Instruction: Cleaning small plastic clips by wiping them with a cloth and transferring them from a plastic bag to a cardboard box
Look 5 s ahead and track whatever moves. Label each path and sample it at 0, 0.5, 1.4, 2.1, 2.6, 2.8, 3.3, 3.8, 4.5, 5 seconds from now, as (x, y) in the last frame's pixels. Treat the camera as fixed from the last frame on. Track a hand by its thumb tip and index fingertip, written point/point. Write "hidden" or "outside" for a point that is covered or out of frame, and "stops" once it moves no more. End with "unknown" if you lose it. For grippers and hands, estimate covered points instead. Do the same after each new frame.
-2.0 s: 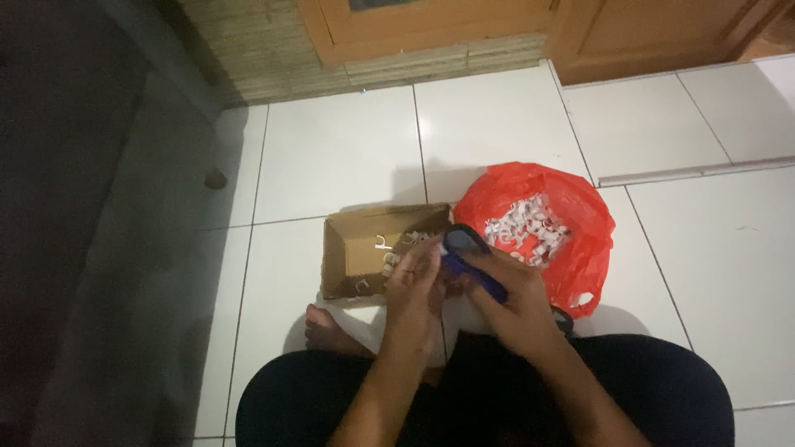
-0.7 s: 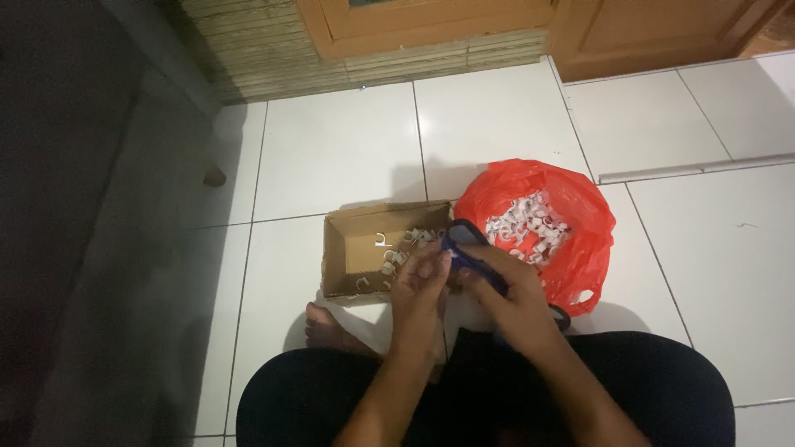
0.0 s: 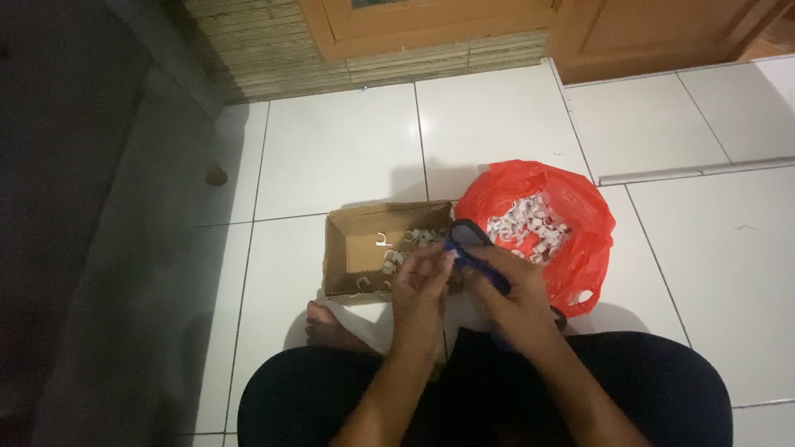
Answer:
blue cloth with black trim: (476, 256) (476, 256) (477, 254) (458, 261) (466, 255) (467, 256) (472, 259) (479, 253) (477, 254) (485, 257)
small white plastic clip: (452, 252) (447, 246) (444, 249) (433, 251) (427, 240) (429, 240) (439, 253) (441, 247) stops
left hand: (449, 260)/(442, 253) (444, 246)/(443, 240) (443, 251)/(438, 245) (426, 260)/(426, 248) (420, 247)/(418, 236) (424, 251)/(421, 239) (441, 256)/(435, 243) (441, 261)/(423, 223) (440, 267)/(418, 279) (439, 270)/(418, 273)
right hand: (470, 274)/(461, 260) (466, 265)/(456, 251) (472, 264)/(464, 256) (452, 287)/(441, 261) (460, 274)/(454, 256) (461, 272)/(455, 257) (465, 275)/(455, 260) (469, 267)/(460, 254) (470, 279)/(462, 251) (477, 277)/(468, 251)

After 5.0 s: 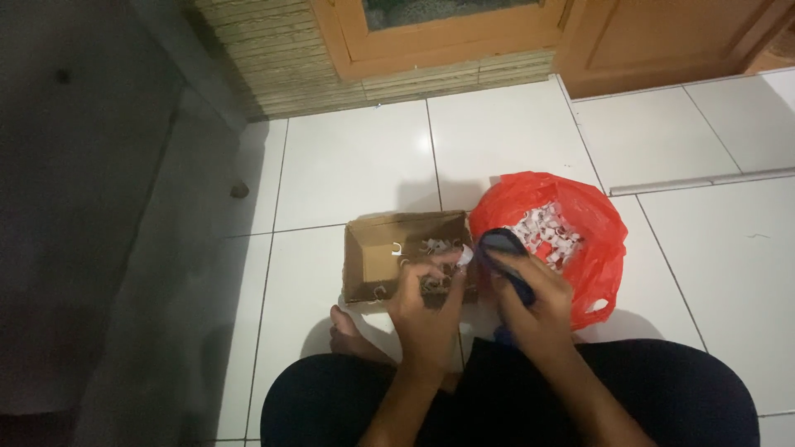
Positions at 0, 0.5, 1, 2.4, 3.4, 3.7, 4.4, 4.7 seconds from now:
small white plastic clip: (465, 255) (464, 265) (471, 264) (475, 264) (468, 261) (475, 271) (473, 265) (462, 259)
left hand: (459, 276)/(440, 278) (458, 280)/(439, 278) (469, 280)/(444, 277) (469, 279)/(448, 282) (464, 273)/(456, 265) (477, 269)/(459, 247) (469, 272)/(460, 270) (462, 271)/(455, 263)
right hand: (497, 283)/(488, 258) (490, 291)/(478, 261) (490, 275)/(481, 257) (498, 276)/(489, 255) (477, 277)/(479, 264) (482, 274)/(483, 263) (483, 276)/(481, 263) (482, 282)/(474, 268)

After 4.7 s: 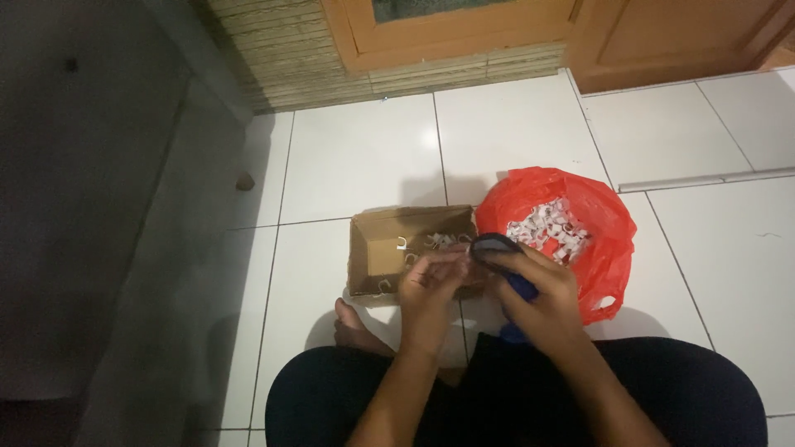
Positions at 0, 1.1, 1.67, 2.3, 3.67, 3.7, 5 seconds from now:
blue cloth with black trim: (508, 271) (517, 275) (515, 275) (520, 272) (515, 266) (515, 266) (712, 268)
small white plastic clip: (468, 252) (472, 251) (472, 251) (485, 264) (494, 267) (494, 267) hidden
left hand: (468, 264)/(461, 256) (469, 265)/(458, 264) (472, 264)/(463, 264) (491, 272)/(479, 267) (492, 270)/(480, 269) (493, 270)/(480, 268) (536, 259)/(543, 250)
right hand: (488, 276)/(480, 261) (495, 273)/(486, 262) (497, 276)/(486, 265) (504, 272)/(492, 260) (508, 266)/(499, 257) (508, 266)/(498, 257) outside

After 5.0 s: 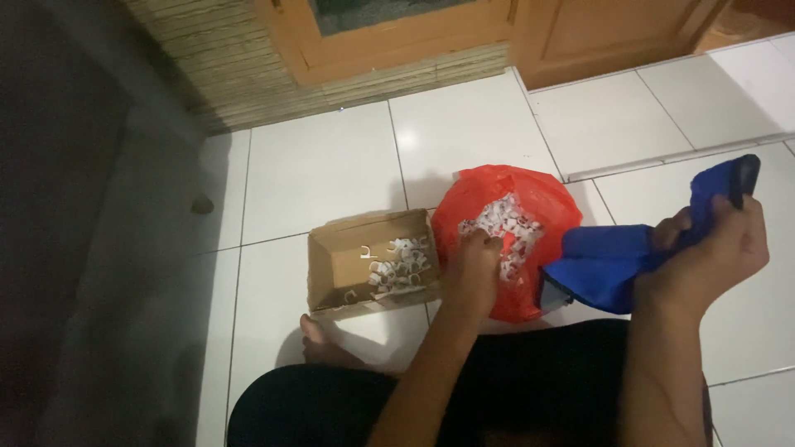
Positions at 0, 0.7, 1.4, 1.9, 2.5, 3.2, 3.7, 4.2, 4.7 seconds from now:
blue cloth with black trim: (634, 255) (661, 257) (659, 256) (646, 253) (506, 245) (450, 270) stops
small white plastic clip: hidden hidden hidden (512, 228) (438, 245) (421, 263) (431, 267) (430, 266) (425, 264)
left hand: (488, 260)/(495, 250) (538, 233)/(538, 230) (539, 237)/(532, 235) (528, 218)/(523, 207) (424, 238)/(429, 233) (413, 265)/(412, 246) (426, 275)/(415, 253) (423, 275)/(411, 253) (420, 273)/(407, 253)
right hand: (724, 207)/(711, 209) (775, 215)/(760, 227) (773, 213)/(759, 225) (746, 203)/(739, 211) (485, 247)/(479, 228) (442, 289)/(427, 265) stops

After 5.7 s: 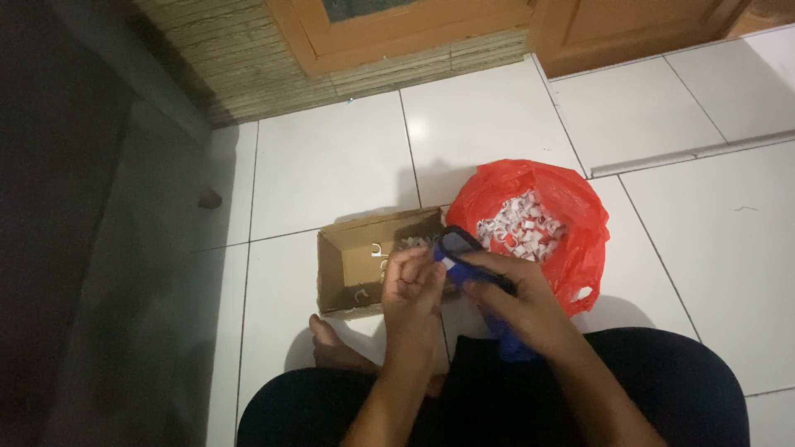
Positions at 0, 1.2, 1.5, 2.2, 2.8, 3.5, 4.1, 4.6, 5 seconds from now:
blue cloth with black trim: (475, 272) (477, 271) (478, 271) (490, 268) (485, 267) (498, 261) (489, 272) (486, 274) (485, 278)
left hand: (442, 271)/(427, 250) (443, 273)/(427, 254) (439, 272)/(422, 254) (440, 273)/(426, 250) (444, 276)/(420, 253) (462, 276)/(445, 250) (449, 272)/(443, 261) (437, 275)/(433, 262) (436, 278)/(430, 268)
right hand: (470, 290)/(453, 268) (475, 290)/(456, 270) (480, 287)/(460, 266) (489, 275)/(471, 256) (482, 277)/(467, 255) (490, 268)/(488, 247) (459, 286)/(464, 262) (477, 288)/(469, 268) (475, 296)/(462, 273)

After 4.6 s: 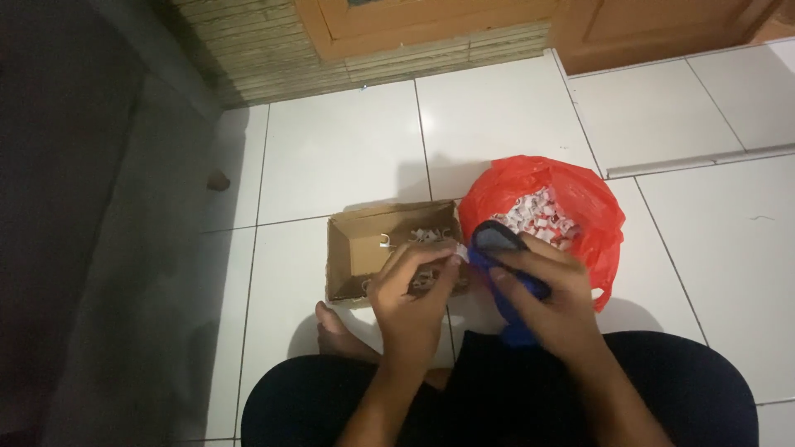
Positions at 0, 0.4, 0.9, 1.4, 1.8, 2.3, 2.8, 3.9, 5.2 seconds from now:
left hand: (458, 266)/(455, 252) (455, 268)/(450, 257) (459, 267)/(451, 257) (464, 272)/(459, 262) (463, 273)/(458, 263) (454, 268)/(453, 251) (446, 266)/(447, 252) (471, 275)/(458, 244) (473, 272)/(465, 250)

